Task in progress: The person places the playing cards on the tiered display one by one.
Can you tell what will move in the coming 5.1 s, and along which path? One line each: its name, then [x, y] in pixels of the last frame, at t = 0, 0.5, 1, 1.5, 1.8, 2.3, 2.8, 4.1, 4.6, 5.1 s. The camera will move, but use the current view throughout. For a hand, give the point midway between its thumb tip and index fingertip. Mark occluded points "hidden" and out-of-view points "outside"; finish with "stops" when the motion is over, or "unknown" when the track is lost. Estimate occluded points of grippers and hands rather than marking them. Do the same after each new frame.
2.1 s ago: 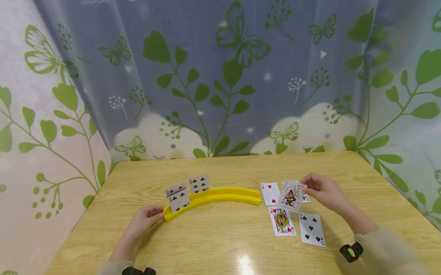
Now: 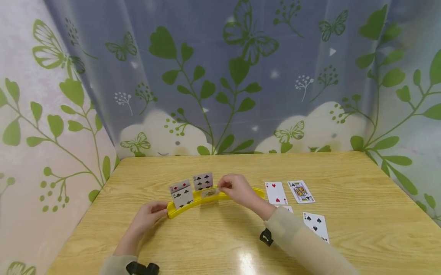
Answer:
right hand: [219, 186] [216, 185] [213, 184] [213, 182] [213, 181] [218, 181] [235, 186] [291, 184] [298, 183] [300, 188]

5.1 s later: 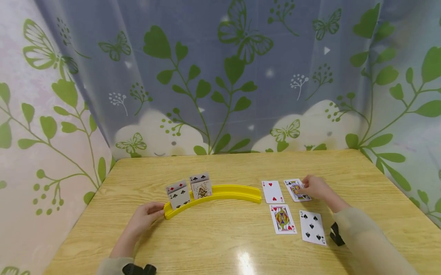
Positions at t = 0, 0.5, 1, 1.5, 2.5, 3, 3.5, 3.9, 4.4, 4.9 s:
king of clubs playing card: [298, 190] [296, 190] [294, 188] [294, 188] [296, 188] [292, 185] [270, 182] [248, 178] [230, 175] [225, 178]
right hand: [296, 186] [292, 192] [293, 192] [294, 190] [297, 182] [294, 178] [274, 177] [254, 175] [238, 174] [233, 176]

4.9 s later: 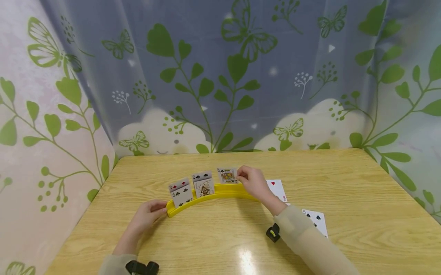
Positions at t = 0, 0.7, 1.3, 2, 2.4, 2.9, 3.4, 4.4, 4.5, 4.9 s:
right hand: [236, 175] [236, 176] [238, 177] [251, 181] [264, 187] [279, 196] [295, 206] [307, 216] stops

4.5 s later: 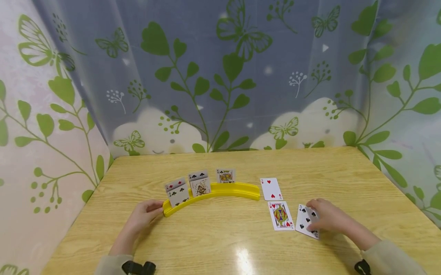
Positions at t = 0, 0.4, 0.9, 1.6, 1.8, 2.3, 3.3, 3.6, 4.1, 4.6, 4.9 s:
five of spades playing card: [308, 222] [307, 222] [307, 225] [306, 222] [305, 221] [298, 215] [246, 192] [235, 186] [229, 185] stops
right hand: [303, 214] [303, 214] [303, 216] [304, 209] [303, 207] [297, 198] [254, 181] [244, 179] [237, 179] stops

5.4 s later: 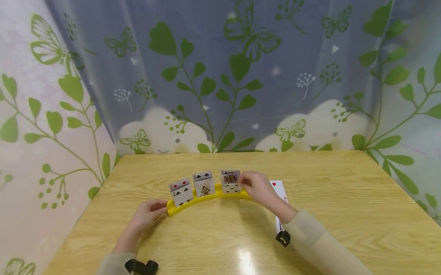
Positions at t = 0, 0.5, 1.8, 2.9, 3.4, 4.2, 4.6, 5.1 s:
jack of hearts playing card: [279, 225] [279, 225] [279, 225] [279, 225] [279, 225] [279, 225] [279, 225] [288, 223]
right hand: [239, 182] [238, 182] [240, 179] [262, 187] [274, 194] [282, 206] [284, 209] [283, 213]

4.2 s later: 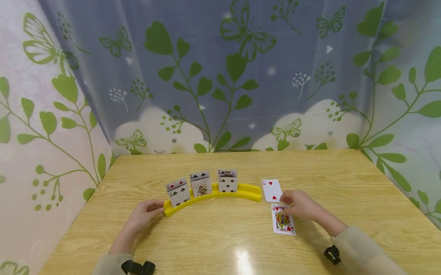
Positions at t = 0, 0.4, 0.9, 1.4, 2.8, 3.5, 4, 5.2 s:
jack of hearts playing card: [283, 219] [283, 219] [283, 220] [284, 222] [273, 210] [262, 192] [258, 180] [251, 179]
right hand: [278, 204] [280, 207] [280, 212] [281, 212] [271, 194] [265, 178] [262, 170] [256, 171]

